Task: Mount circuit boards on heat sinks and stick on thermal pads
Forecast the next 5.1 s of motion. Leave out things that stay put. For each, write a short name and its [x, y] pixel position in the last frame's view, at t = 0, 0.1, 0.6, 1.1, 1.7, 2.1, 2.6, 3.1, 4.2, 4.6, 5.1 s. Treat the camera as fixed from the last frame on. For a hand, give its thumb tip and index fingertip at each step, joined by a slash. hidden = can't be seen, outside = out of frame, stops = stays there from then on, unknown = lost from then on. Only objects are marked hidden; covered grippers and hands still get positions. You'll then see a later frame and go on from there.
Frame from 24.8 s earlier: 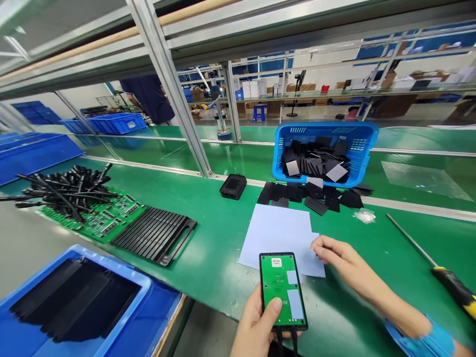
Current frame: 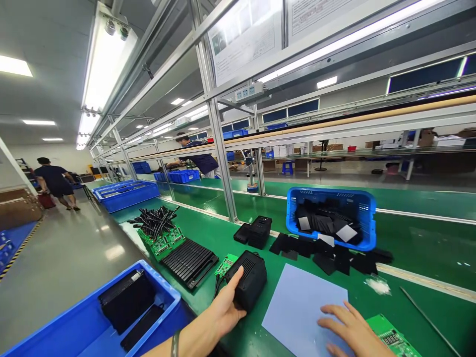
stack of black heat sinks: [248, 279] [249, 280] [255, 279] [252, 288] stops
black finned heat sink: hidden hidden [249, 266] [236, 251] [246, 257] [249, 235] [244, 224] [239, 224] [239, 224] [239, 224] hidden
black finned heat sink: hidden hidden hidden hidden hidden hidden [252, 271] hidden [243, 258] [251, 253] [246, 225]
thin black pad sheet: hidden hidden [280, 244] [267, 233] [254, 266] [253, 241] hidden hidden hidden hidden hidden
thin black pad sheet: hidden hidden hidden hidden hidden hidden [279, 238] [279, 242] [242, 259] [250, 255] hidden
left hand: [243, 268]/[249, 276] [243, 269]/[246, 277] [256, 288]/[237, 246] [235, 245]/[241, 241] [249, 258]/[252, 248] [251, 253]/[243, 227] [244, 231]/[241, 222] unknown

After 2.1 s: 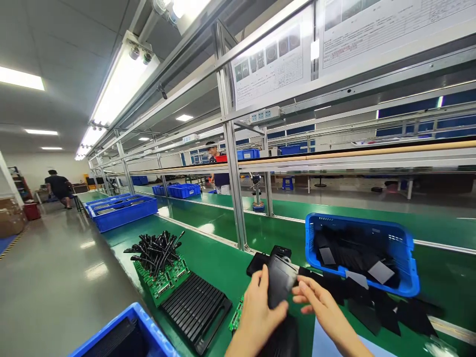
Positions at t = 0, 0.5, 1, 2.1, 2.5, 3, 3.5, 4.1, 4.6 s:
black finned heat sink: [280, 281] [262, 257] [259, 259] [259, 259] [259, 259] hidden hidden hidden hidden
black finned heat sink: hidden [277, 324] hidden [277, 315] [281, 304] [261, 255] stops
black finned heat sink: hidden hidden hidden hidden hidden [278, 334] [282, 338] [274, 312] [279, 322]
thin black pad sheet: hidden [305, 277] [303, 280] [277, 319] [281, 307] hidden hidden hidden hidden
thin black pad sheet: hidden hidden hidden [307, 273] [307, 273] [307, 273] [305, 273] [279, 314] [279, 327]
left hand: [279, 302]/[264, 263] [260, 264]/[255, 252] unknown
right hand: [299, 282]/[296, 283] [326, 287]/[320, 288] [296, 290]/[297, 293] [287, 315]/[278, 293] [280, 287]/[281, 289] [317, 273]/[313, 271] [298, 274]/[298, 266] [277, 330]/[269, 297] [280, 303]/[278, 280]

